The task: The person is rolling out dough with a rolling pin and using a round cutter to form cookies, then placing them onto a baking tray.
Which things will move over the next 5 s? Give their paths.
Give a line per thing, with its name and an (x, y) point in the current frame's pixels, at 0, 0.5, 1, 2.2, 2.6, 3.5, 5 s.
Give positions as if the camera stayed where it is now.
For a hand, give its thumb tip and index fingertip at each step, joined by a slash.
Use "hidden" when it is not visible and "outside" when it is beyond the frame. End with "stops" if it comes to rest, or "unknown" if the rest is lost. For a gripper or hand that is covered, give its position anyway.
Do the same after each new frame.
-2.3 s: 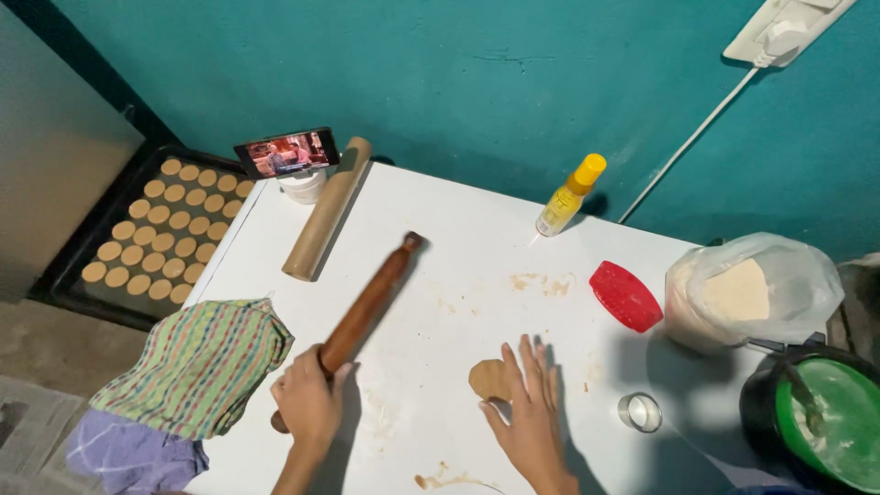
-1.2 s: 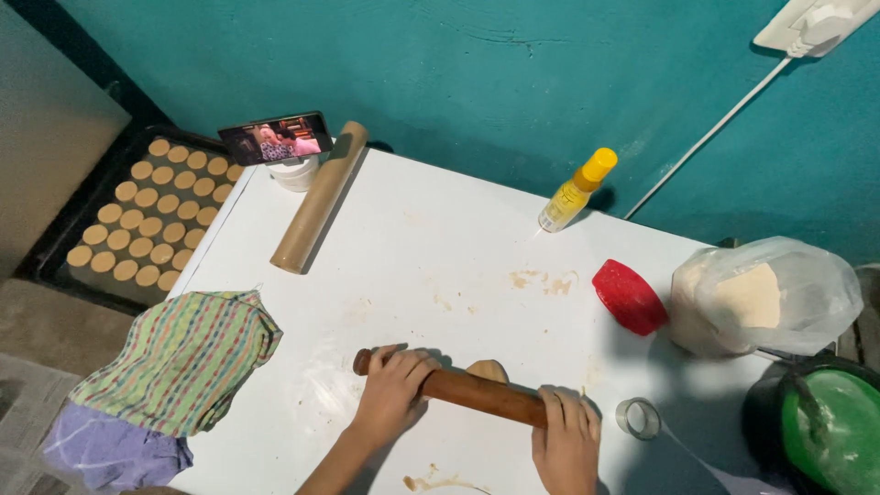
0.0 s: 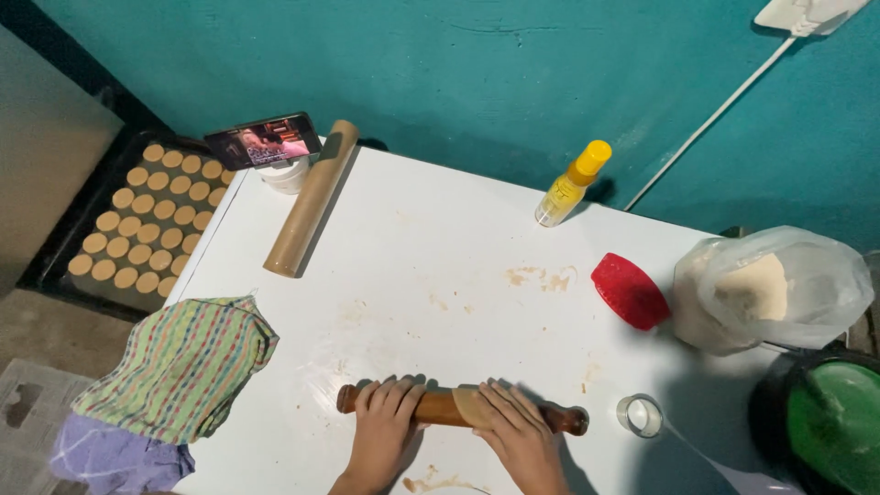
wooden rolling pin: (461, 408) (392, 478) (461, 403) (477, 393) (428, 389) (335, 350) (483, 339)
piece of brown dough: (472, 406) (496, 385) (488, 368) (488, 368) (488, 368) (461, 382) (480, 377)
left hand: (424, 424)/(420, 385) (347, 462)/(355, 455) (413, 420)/(406, 380) (437, 405)/(426, 357) (404, 438)/(390, 396) (332, 388)/(300, 368) (441, 294)/(435, 271)
right hand: (477, 433)/(493, 386) (517, 385)/(518, 376) (513, 435)/(535, 386) (530, 425)/(562, 385) (591, 370)/(605, 353) (483, 376)/(495, 369) (560, 310)/(570, 280)

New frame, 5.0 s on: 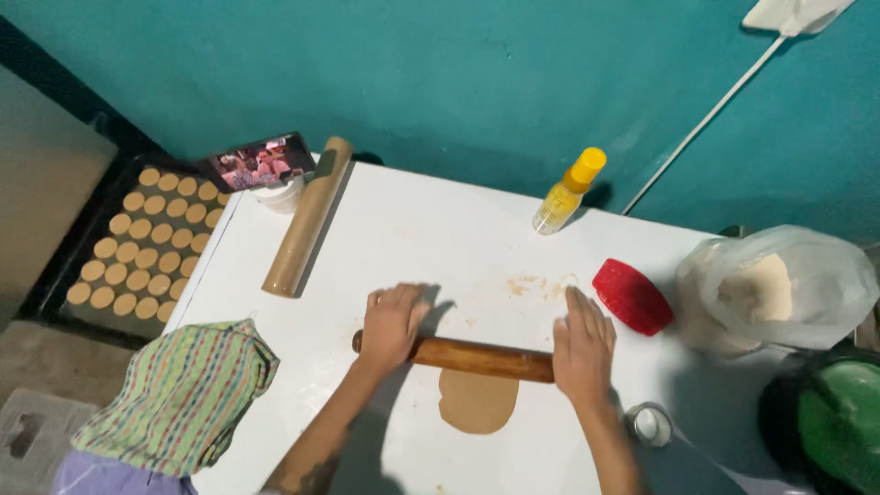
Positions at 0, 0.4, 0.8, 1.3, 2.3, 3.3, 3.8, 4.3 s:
wooden rolling pin: (481, 359) (470, 357) (333, 361) (318, 358) stops
piece of brown dough: (478, 395) (478, 395) (476, 397) (461, 405) (486, 425) (470, 395) stops
round metal cookie cutter: (648, 425) (648, 425) (648, 425) (648, 425) (648, 425) (494, 375) (486, 369) (485, 371)
left hand: (435, 314)/(429, 290) (443, 380)/(435, 337) (335, 386)/(304, 366) (444, 403)/(459, 351) (471, 434)/(465, 402) (473, 424)/(455, 370) stops
right hand: (559, 326)/(567, 294) (575, 390)/(569, 373) (494, 377)/(511, 362) (479, 402)/(482, 391) (521, 426)/(523, 403) (492, 399)/(500, 349) (484, 393)/(486, 345) (481, 396)/(479, 351)

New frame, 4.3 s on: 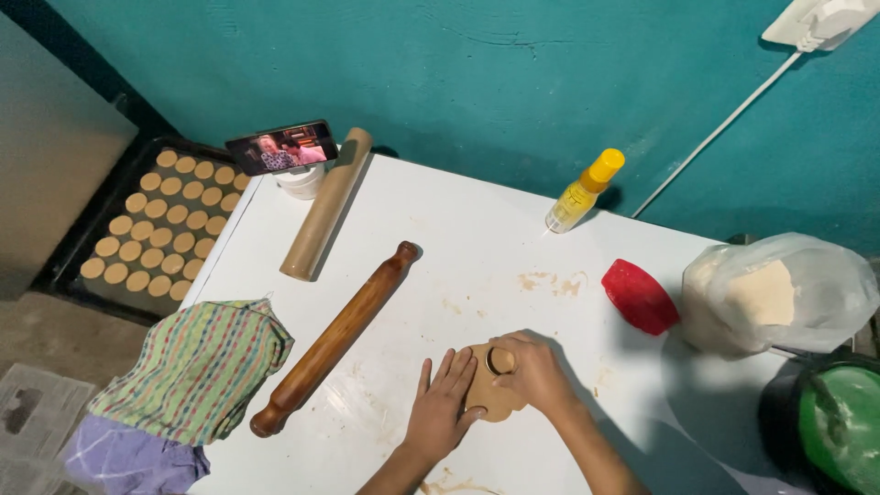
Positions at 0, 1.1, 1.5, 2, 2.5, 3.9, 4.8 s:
piece of brown dough: (488, 385) (488, 385) (488, 385) (485, 378) (488, 383) (434, 451) (432, 367)
round metal cookie cutter: (502, 359) (499, 389) (516, 393) (511, 391) (514, 399) (618, 405) (618, 405)
round dough cookie: hidden hidden hidden hidden hidden (510, 390) (467, 398)
left hand: (486, 411)/(471, 359) (469, 399)/(459, 354) (468, 399)/(459, 356) (472, 382)/(465, 343) (477, 361)/(470, 354) (425, 416)/(430, 420) (468, 401)/(475, 386)
right hand: (496, 383)/(495, 340) (488, 415)/(495, 362) (507, 421)/(512, 368) (495, 416)/(510, 370) (498, 417)/(518, 377) (503, 402)/(524, 380) (507, 365)/(521, 346)

